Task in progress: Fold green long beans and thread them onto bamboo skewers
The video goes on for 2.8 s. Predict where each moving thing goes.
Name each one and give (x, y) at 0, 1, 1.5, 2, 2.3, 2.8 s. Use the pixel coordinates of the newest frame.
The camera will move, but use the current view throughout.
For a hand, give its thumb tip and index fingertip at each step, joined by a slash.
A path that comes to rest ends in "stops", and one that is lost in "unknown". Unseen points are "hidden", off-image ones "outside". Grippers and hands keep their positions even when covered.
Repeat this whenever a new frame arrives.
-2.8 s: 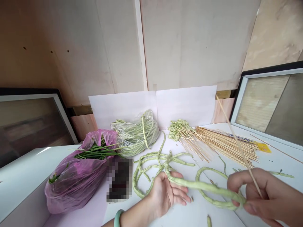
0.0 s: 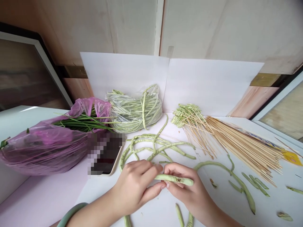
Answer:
pale green long bean: (163, 178) (168, 205) (167, 204) (170, 200) (171, 197) (174, 200)
left hand: (164, 183)/(163, 173) (169, 218)/(156, 214) (157, 219)/(149, 222) (156, 205)/(152, 212) (158, 196)/(162, 202) (159, 196)/(166, 199)
right hand: (166, 180)/(173, 185) (163, 209)/(177, 201) unknown

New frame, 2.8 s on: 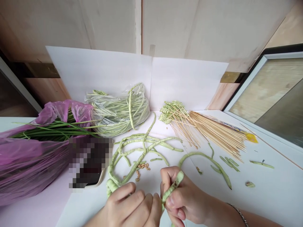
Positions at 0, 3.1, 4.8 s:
pale green long bean: (166, 196) (150, 188) hidden
left hand: (151, 196)/(158, 197) (153, 195)/(153, 178) outside
right hand: (166, 205)/(172, 196) (158, 186)/(156, 187) unknown

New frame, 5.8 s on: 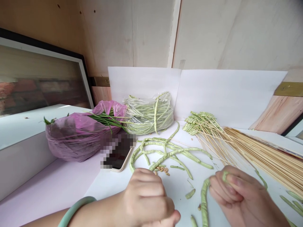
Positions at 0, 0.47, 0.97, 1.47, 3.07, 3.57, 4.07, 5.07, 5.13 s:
pale green long bean: (173, 191) (165, 175) (164, 172) (172, 180) (184, 222) (184, 220) (184, 226) (161, 186) (161, 186)
short green bean piece: (225, 177) (179, 193) (175, 195) (175, 205) stops
left hand: (178, 219)/(173, 223) (164, 178)/(179, 173) (169, 178)/(173, 166) (170, 189)/(178, 183) (180, 222)/(166, 224) (177, 216)/(162, 226) (176, 221)/(165, 226) (171, 187)/(173, 188) (173, 188)/(173, 187)
right hand: (215, 175)/(236, 202) (183, 199)/(172, 191) (181, 196)/(172, 194) (181, 192)/(178, 176) unknown

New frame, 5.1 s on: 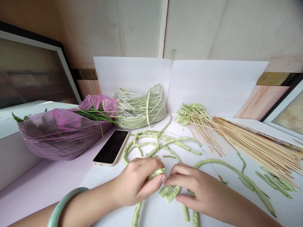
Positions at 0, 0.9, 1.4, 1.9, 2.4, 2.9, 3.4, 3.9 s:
pale green long bean: (152, 175) (162, 183) (157, 192) (156, 194) (157, 193) (161, 178) (163, 187) (175, 218)
left hand: (164, 176)/(164, 175) (168, 190)/(174, 178) (120, 129)/(125, 131) (125, 130)/(123, 129) (120, 128)/(122, 130) (164, 185)/(155, 191) (172, 198)/(164, 199) outside
right hand: (182, 195)/(164, 192) (173, 181)/(173, 184) (176, 179)/(174, 181) (177, 179)/(176, 183) (178, 179)/(176, 181) (177, 169)/(174, 167) (175, 181)/(169, 189) (172, 213)/outside

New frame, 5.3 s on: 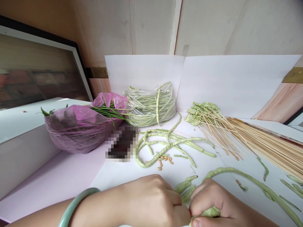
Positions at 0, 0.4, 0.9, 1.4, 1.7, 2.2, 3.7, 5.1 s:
pale green long bean: (189, 224) (149, 218) (150, 206) (150, 203) (150, 202) (159, 193) (188, 170) outside
short green bean piece: (183, 186) (183, 186) (183, 186) (183, 186) (175, 179) (169, 170) stops
short green bean piece: (188, 194) (188, 194) (188, 194) (188, 194) (177, 185) (175, 179) stops
short green bean piece: hidden (209, 176) (197, 196) (191, 194) (179, 190) stops
left hand: (186, 219)/(172, 220) (185, 196)/(171, 197) (176, 178)/(166, 183) (173, 171)/(164, 177) (174, 168)/(163, 174) (176, 161)/(169, 164) (162, 148)/(166, 149) outside

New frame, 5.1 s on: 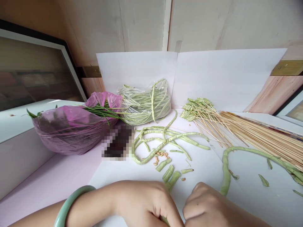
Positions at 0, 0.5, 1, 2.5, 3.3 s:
pale green long bean: (165, 220) (160, 197) (173, 182) (177, 174) (176, 175)
short green bean piece: hidden (221, 212) (204, 174) (179, 208) (179, 208)
left hand: outside (188, 223)/(160, 218) (172, 196)/(191, 174) (183, 198)/(171, 165) (180, 182)/(171, 180)

